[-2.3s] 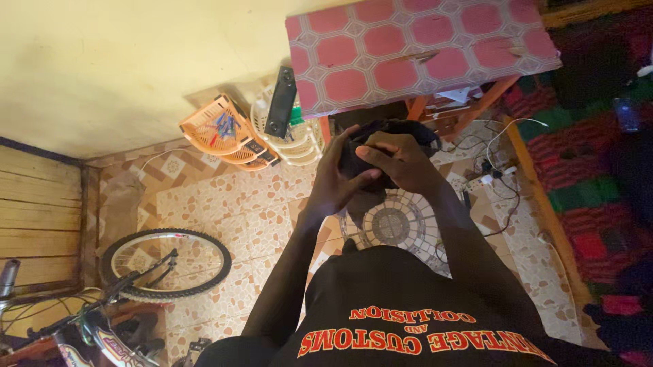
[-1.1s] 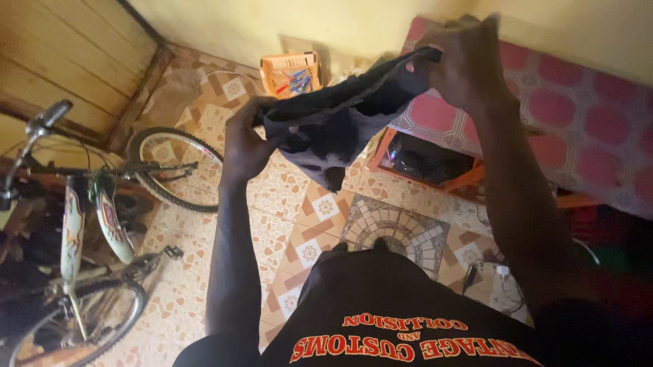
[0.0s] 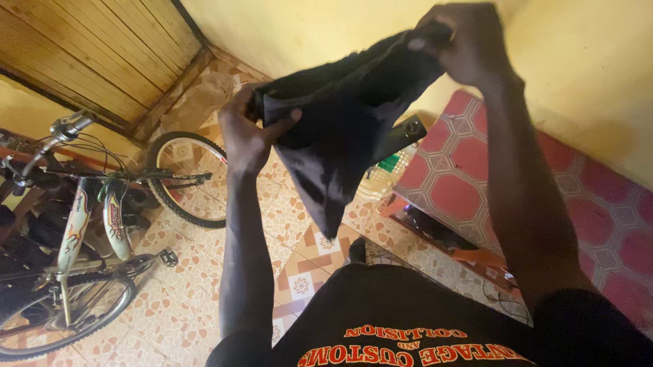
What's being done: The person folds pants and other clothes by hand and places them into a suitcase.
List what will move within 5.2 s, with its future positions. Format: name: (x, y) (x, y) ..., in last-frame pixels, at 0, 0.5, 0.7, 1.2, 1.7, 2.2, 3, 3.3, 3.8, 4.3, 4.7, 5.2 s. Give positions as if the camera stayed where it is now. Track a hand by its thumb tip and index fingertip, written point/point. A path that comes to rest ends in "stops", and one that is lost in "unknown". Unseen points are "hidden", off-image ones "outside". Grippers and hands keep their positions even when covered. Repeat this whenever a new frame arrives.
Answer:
black pants: (337, 122) (412, 10) (487, 35) (481, 154) (493, 169) (502, 176) (511, 183) (528, 184) (531, 189) (553, 188) (530, 178) (517, 158)
left hand: (298, 116)/(278, 92) (386, 29)/outside (482, 59)/(476, 33) (561, 205)/(573, 182) (562, 235)/(570, 217) (608, 246)/(607, 226) (583, 253)/(552, 257) (606, 260)/(580, 256) (585, 261)/(570, 274) (469, 187)/(457, 190) (437, 162)/(422, 153) (416, 148)/(395, 136)
right hand: (413, 48)/(424, 35) outside outside (591, 148)/(591, 143) (602, 176)/(608, 177) (643, 195)/(643, 194) (629, 193)/(631, 196) (649, 196)/outside outside (500, 183)/(493, 174) (444, 181)/(440, 165) (451, 153)/(451, 151)

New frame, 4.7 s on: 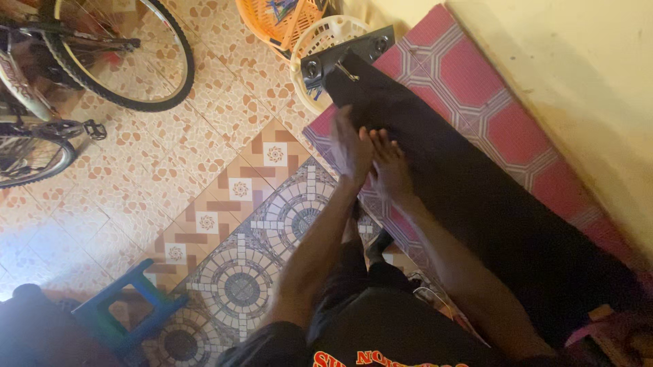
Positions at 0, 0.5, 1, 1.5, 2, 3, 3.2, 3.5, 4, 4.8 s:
black pants: (469, 199) (462, 174) (473, 164) (448, 154) (463, 149) (499, 199) (500, 197) (499, 203) (493, 207) (498, 208)
left hand: (367, 133)/(350, 115) (343, 104)/(319, 76) (344, 86)/(328, 87) (370, 90)/(355, 81) (353, 57)/(347, 67) (387, 133)/(383, 141) (384, 132)/(381, 141) (381, 131)/(379, 136) (419, 164)/(406, 176) (440, 196)/(422, 204)
right hand: (365, 164)/(370, 138) (383, 133)/(388, 126) (376, 89)/(386, 79) (382, 77)/(378, 54) (364, 54)/(369, 41) (436, 206)/(452, 194) (456, 219)/(466, 206) (454, 229)/(455, 223) (525, 186)/(524, 184) (471, 262)/(487, 249)

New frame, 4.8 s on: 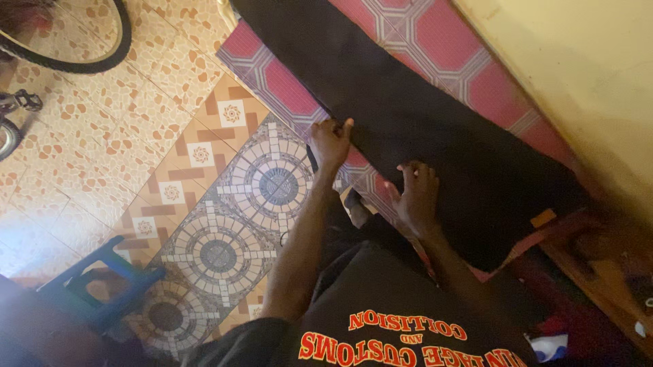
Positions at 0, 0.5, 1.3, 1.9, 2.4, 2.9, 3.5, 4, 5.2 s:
black pants: (408, 124) (417, 129) (422, 127) (407, 123) (412, 115) (411, 124) (416, 131) (452, 139) (327, 109)
left hand: (353, 121)/(339, 134) (345, 116)/(335, 125) (418, 152)/(404, 118) (440, 204)/(445, 169) (453, 206)/(463, 176) (382, 153)/(349, 144) (388, 134)/(369, 137) (400, 137)/(388, 122) (211, 128)/(14, 18)
right hand: (384, 183)/(400, 168) (392, 187)/(396, 186) (445, 191)/(473, 184) (488, 173)/(514, 170) (480, 193)/(503, 193) (445, 126)/(456, 118) (401, 90)/(420, 77) (469, 71)/(462, 47) outside

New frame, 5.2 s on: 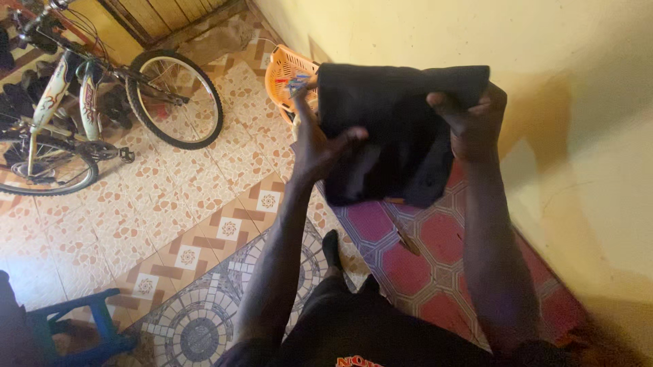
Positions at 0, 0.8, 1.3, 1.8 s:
black pants: (391, 133) (355, 81) (374, 163) (375, 197)
left hand: (363, 125)/(336, 94) (325, 70)/(318, 69) (369, 216)/(376, 210) (379, 275)/(388, 263)
right hand: (429, 97)/(439, 84) (377, 61)/(381, 40) (423, 195)/(424, 190) (431, 258)/(423, 250)

